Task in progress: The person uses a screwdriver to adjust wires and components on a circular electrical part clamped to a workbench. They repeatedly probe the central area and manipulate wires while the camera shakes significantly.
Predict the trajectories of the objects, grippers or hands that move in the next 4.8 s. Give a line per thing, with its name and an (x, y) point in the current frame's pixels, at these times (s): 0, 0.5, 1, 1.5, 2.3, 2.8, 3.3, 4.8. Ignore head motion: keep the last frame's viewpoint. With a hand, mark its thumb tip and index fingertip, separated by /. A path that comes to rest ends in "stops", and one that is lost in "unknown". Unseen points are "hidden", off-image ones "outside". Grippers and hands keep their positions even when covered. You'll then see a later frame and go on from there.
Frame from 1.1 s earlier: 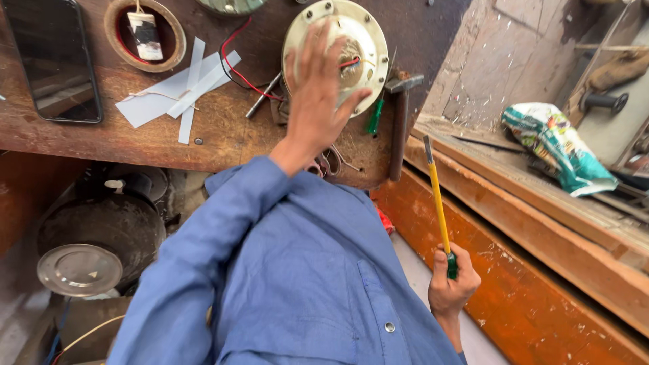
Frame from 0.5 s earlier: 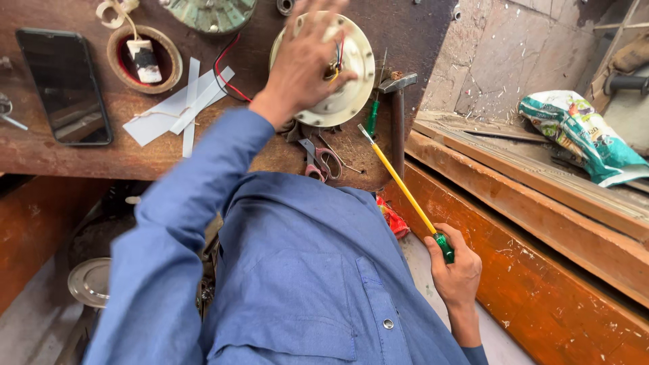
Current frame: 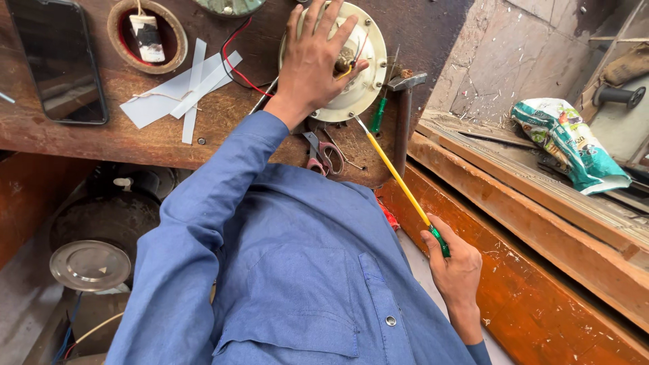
long yellow screwdriver with green handle: (404, 189) (401, 187) (401, 188) (409, 171) (394, 160) (386, 178) (393, 195) (367, 113)
cream round fan motor with wires: (334, 62) (332, 59) (332, 58) (325, 56) (319, 32) (321, 33) (330, 40) (446, 99)
left hand: (368, 63)/(354, 15) (358, 71)/(354, 14) (359, 76)/(355, 15) (370, 62)/(357, 16) (352, 65)/(350, 27) (350, 68)/(350, 27) (369, 61)/(360, 34) (471, 93)/(426, 71)
right hand: (424, 233)/(431, 217) (424, 234)/(430, 218) (422, 234)/(424, 221) (450, 214)/(457, 211) (426, 200)/(439, 222) (409, 217)/(400, 237) (411, 250)/(403, 261) (429, 210)/(402, 218)

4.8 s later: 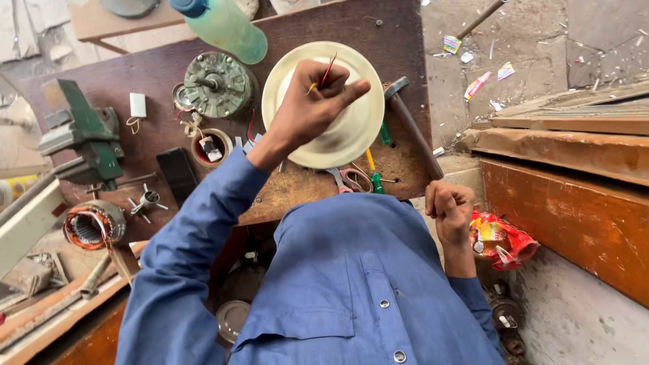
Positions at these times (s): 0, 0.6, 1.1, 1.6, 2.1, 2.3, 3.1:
cream round fan motor with wires: (323, 104) (350, 145) (308, 163) (274, 177) (246, 189) (255, 151) (291, 132)
left hand: (367, 87)/(316, 95) (399, 161)/(341, 163) outside/(443, 320) (390, 264)/(349, 258) (336, 186)/(309, 194) (293, 142)/(271, 152) (265, 138)/(253, 125)
right hand: (449, 195)/(444, 216) (458, 176)/(435, 173) (382, 203)/(371, 205) (564, 310)/(507, 304) (495, 268)/(468, 275) (413, 202)/(412, 217) (388, 182)/(395, 180)

